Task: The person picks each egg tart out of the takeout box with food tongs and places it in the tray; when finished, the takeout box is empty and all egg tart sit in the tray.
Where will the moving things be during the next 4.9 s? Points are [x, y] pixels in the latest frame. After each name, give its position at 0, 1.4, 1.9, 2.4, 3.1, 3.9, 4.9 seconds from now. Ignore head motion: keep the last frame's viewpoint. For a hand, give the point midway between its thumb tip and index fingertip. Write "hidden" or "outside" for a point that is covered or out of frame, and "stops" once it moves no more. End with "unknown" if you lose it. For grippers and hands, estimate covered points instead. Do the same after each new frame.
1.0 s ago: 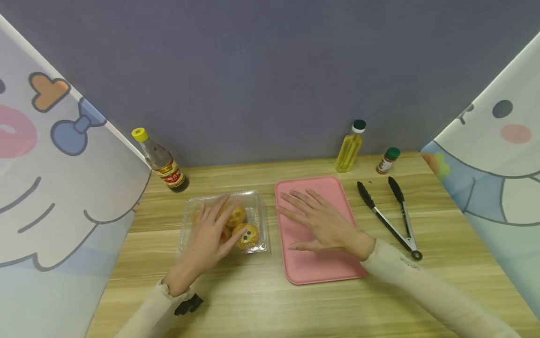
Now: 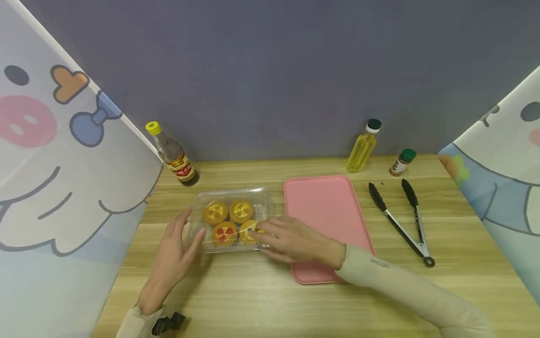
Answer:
left hand: [191, 223] [183, 239] [183, 239] [183, 240] [185, 241] [186, 245] [186, 251]
right hand: [253, 248] [222, 259] [214, 260] [212, 261] [206, 261] [193, 261] [191, 263]

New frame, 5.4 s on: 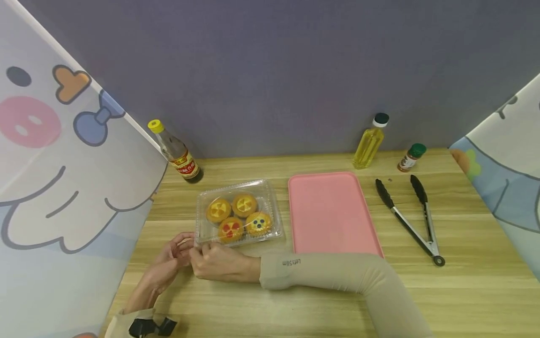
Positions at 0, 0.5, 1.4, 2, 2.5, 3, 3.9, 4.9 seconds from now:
left hand: [191, 253] [192, 254] [191, 257] [191, 257] [192, 259] [192, 258] [189, 250] [188, 242]
right hand: [195, 261] [197, 259] [196, 260] [194, 259] [196, 262] [192, 261] [206, 225] [258, 164]

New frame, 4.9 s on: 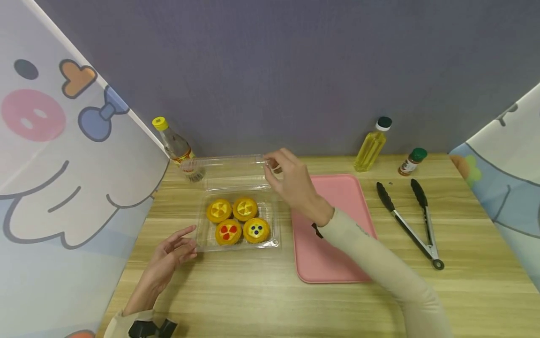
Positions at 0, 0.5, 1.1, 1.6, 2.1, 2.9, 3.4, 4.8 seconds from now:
right hand: [263, 164] [271, 163] [273, 172] [274, 173] [279, 176] [327, 183] [360, 190] [422, 219]

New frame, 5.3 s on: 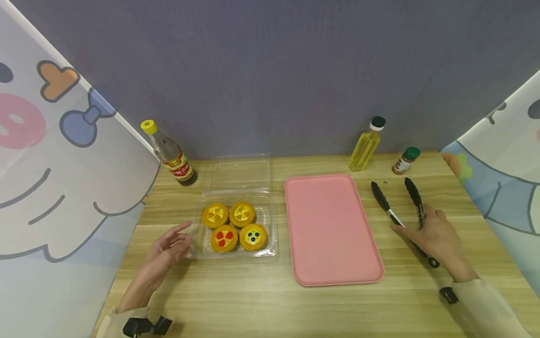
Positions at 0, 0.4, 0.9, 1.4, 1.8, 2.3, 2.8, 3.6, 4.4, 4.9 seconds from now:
black-tipped metal food tongs: [410, 221] [410, 221] [409, 219] [396, 213] [381, 210] [365, 209] [344, 211] [304, 213] [275, 217] [270, 219]
right hand: [418, 217] [418, 218] [418, 218] [396, 212] [379, 207] [359, 205] [336, 209] [293, 214] [263, 223] [261, 226]

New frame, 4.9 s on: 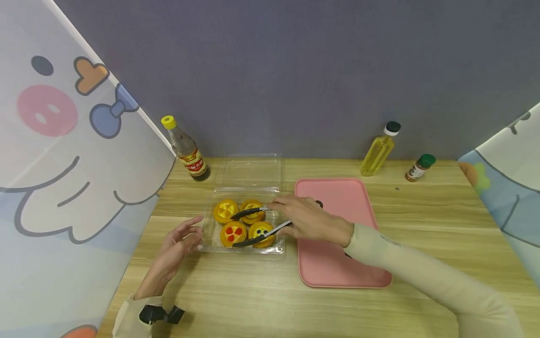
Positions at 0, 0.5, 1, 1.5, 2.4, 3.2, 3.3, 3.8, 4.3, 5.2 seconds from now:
black-tipped metal food tongs: [279, 217] [276, 215] [273, 217] [272, 219] [275, 218] [295, 210] [300, 209] [321, 202] [342, 195] [356, 196]
egg tart with red topping: [234, 235] [234, 235] [231, 235] [228, 235] [228, 230] [245, 216] [249, 214] [269, 201] [289, 191] [308, 188]
right hand: [270, 224] [268, 222] [265, 223] [262, 225] [265, 223] [288, 215] [292, 213] [315, 205] [336, 199] [351, 198]

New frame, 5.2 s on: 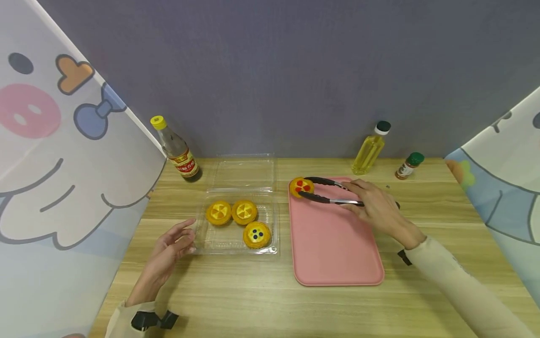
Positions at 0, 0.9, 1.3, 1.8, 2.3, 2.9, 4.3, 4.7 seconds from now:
black-tipped metal food tongs: [348, 194] [348, 195] [348, 195] [334, 193] [311, 194] [288, 199] [260, 207] [257, 210]
right hand: [344, 197] [345, 197] [345, 196] [330, 195] [304, 198] [281, 204] [250, 214] [246, 216]

